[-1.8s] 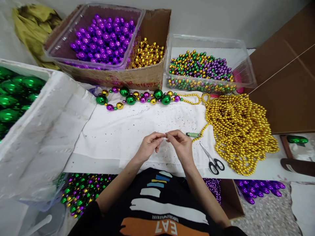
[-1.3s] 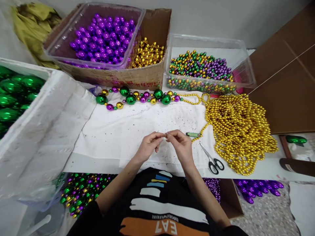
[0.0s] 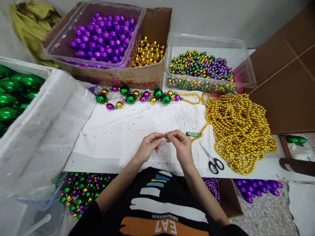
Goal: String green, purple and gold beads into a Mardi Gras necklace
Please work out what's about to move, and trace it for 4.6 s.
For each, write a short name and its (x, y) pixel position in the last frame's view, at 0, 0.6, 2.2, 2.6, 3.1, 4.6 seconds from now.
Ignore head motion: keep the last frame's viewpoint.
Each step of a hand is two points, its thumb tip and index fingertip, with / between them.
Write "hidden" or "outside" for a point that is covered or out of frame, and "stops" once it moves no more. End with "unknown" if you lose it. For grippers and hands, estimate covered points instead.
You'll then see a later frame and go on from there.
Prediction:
gold bead strand: (201, 132) (201, 132) (193, 142) (193, 142) (202, 135) (202, 134)
right hand: (168, 134)/(167, 136) (168, 134)/(167, 137) (196, 215)/(197, 221) (197, 224)/(201, 233) (172, 137)/(172, 140) (169, 138)/(169, 141)

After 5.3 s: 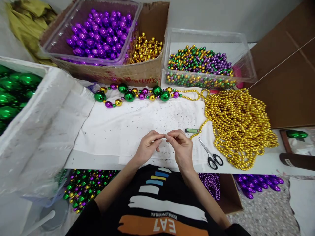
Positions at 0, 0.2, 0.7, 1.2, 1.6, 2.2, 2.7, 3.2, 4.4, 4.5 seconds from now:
gold bead strand: (200, 130) (200, 130) (200, 130) (200, 130) (200, 130) (200, 129) (200, 129) (200, 129) (177, 136) (171, 129)
long thin beading needle: hidden hidden hidden hidden hidden hidden hidden hidden (146, 147) (139, 145)
left hand: (163, 139)/(167, 136) (162, 139)/(167, 136) (162, 139)/(166, 136) (161, 140)/(165, 136) (160, 141)/(165, 137) (161, 141)/(166, 138) (161, 141)/(166, 139) (159, 143)/(168, 140) (142, 146)/(143, 150) (136, 145)/(137, 149)

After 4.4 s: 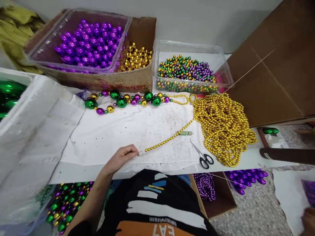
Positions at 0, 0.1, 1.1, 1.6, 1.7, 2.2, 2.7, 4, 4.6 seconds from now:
gold bead strand: (170, 139) (164, 133) (147, 125) (158, 122) (161, 122) (187, 116) stops
long thin beading needle: (140, 152) (133, 150) hidden hidden hidden hidden (129, 139) hidden hidden

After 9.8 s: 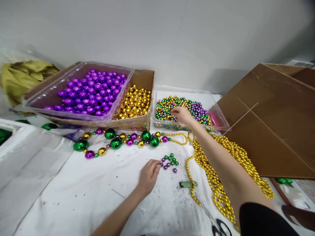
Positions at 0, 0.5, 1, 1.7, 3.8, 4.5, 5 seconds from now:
left hand: (159, 166)/(162, 163) (160, 166)/(163, 164) (160, 166)/(163, 165) (160, 167)/(163, 166) (160, 158)/(164, 158) (168, 164)/(170, 160) (134, 170)/(139, 169)
right hand: (172, 115)/(170, 116) (167, 117)/(170, 117) (176, 113)/(175, 112) (165, 116)/(166, 117) (169, 119)/(171, 119) (169, 154)/(166, 154) (122, 111)/(123, 108)

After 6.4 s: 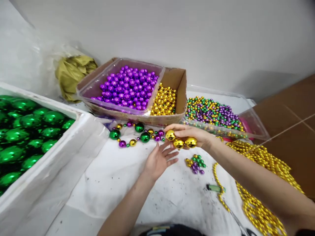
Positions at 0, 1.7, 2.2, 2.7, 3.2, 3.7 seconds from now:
handful of large gold beads: (180, 141) (181, 155) stops
large gold bead: hidden (163, 101) (201, 142) (192, 149) stops
large gold bead: hidden hidden (215, 151) (214, 157) (214, 164) hidden
handful of large purple beads: hidden hidden hidden (142, 103) (139, 119) (138, 152)
left hand: (160, 142)/(170, 144) (142, 113)/(143, 112) (144, 110)/(145, 109) (147, 107)/(145, 104) (136, 103)/(148, 104) (143, 144)/(148, 142)
right hand: (175, 133)/(165, 130) (160, 104)/(159, 101) (199, 142)/(196, 140) (198, 147)/(195, 144) (185, 114)/(180, 116) (136, 117)/(134, 116)

